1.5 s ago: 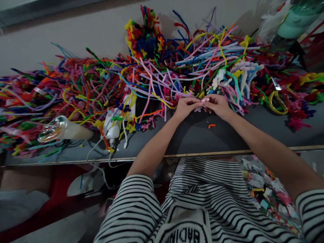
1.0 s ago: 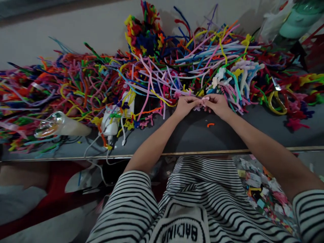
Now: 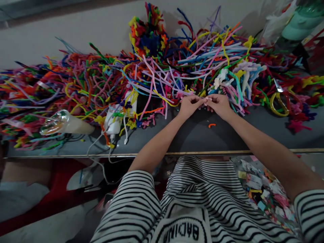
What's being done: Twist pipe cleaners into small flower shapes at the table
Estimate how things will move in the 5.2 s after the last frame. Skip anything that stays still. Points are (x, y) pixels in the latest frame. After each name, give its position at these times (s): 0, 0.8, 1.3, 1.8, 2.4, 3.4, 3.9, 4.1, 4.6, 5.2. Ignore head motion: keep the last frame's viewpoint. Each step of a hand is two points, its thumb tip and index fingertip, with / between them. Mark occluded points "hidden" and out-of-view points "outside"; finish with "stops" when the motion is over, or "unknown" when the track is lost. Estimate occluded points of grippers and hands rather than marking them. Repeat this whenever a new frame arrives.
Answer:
small light pink pipe cleaner flower: (207, 99) (204, 98) (205, 98) (205, 98) (207, 98) (207, 99) (205, 97) (204, 96) (203, 96) (201, 97)
left hand: (208, 98)/(202, 104) (205, 101)/(204, 96) (206, 103)/(204, 97) (206, 103)/(204, 97) (206, 101)/(207, 96) (206, 100)/(206, 98) (207, 102)/(204, 94) (205, 100)/(204, 93) (203, 98)/(204, 94) (201, 98)/(202, 95)
right hand: (201, 101)/(204, 101) (202, 98)/(201, 101) (202, 98)/(203, 101) (202, 98)/(203, 101) (202, 99)/(203, 100) (202, 100)/(202, 102) (203, 97)/(202, 102) (204, 96)/(199, 94) (202, 99)/(201, 93) (201, 102)/(202, 89)

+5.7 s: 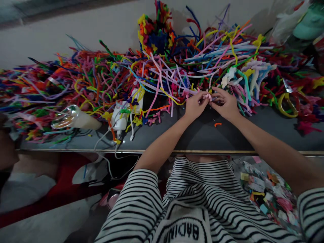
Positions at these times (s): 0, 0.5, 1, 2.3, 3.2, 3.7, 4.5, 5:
small light pink pipe cleaner flower: (209, 97) (206, 95) (207, 96) (209, 95) (201, 93) (202, 90) (211, 94) (211, 93)
left hand: (208, 97)/(209, 94) (208, 95)/(207, 93) (209, 96)/(208, 95) (209, 98)/(209, 93) (203, 92)/(203, 93) (202, 92)/(204, 89) (210, 98)/(209, 94) (209, 96)/(208, 96)
right hand: (207, 104)/(210, 88) (211, 97)/(209, 96) stops

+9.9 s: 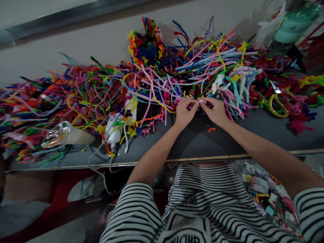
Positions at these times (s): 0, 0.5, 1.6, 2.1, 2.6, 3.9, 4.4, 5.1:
left hand: (199, 102)/(198, 105) (200, 101)/(199, 104) (198, 100)/(199, 100) (197, 99)/(195, 95) (198, 102)/(199, 100) (199, 100)/(199, 104) (199, 101)/(197, 110) (198, 99)/(197, 101)

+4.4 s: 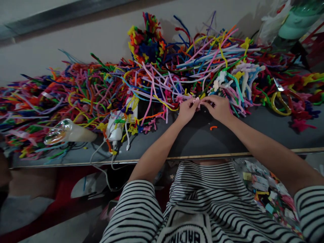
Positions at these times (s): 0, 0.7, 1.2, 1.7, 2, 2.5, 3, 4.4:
left hand: (201, 98)/(198, 108) (200, 97)/(199, 98) (201, 97)/(200, 101) (202, 98)/(201, 103) (202, 98)/(200, 104) (200, 96)/(199, 100) (201, 97)/(199, 107) (202, 101)/(201, 106)

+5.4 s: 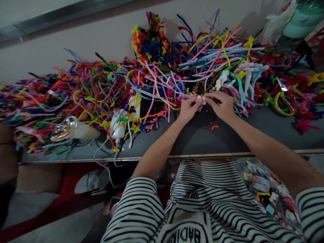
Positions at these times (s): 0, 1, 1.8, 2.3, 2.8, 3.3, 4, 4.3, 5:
small light pink pipe cleaner flower: (201, 101) (202, 100) (204, 99) (203, 97) (207, 95) (211, 101) (196, 114) (193, 109) (184, 107)
left hand: (204, 98)/(204, 102) (198, 94)/(202, 99) (206, 101)/(205, 105) (204, 99)/(202, 101) (202, 98)/(203, 97) (190, 93)/(194, 92) (182, 94)/(187, 93) (186, 95)/(192, 96) (213, 115)/(217, 112)
right hand: (205, 99)/(203, 97) (205, 97)/(205, 98) (208, 96)/(206, 95) (204, 99)/(202, 97) (203, 101)/(205, 103) (211, 94)/(215, 106) (199, 115)/(199, 116) (195, 110)/(195, 108) unknown

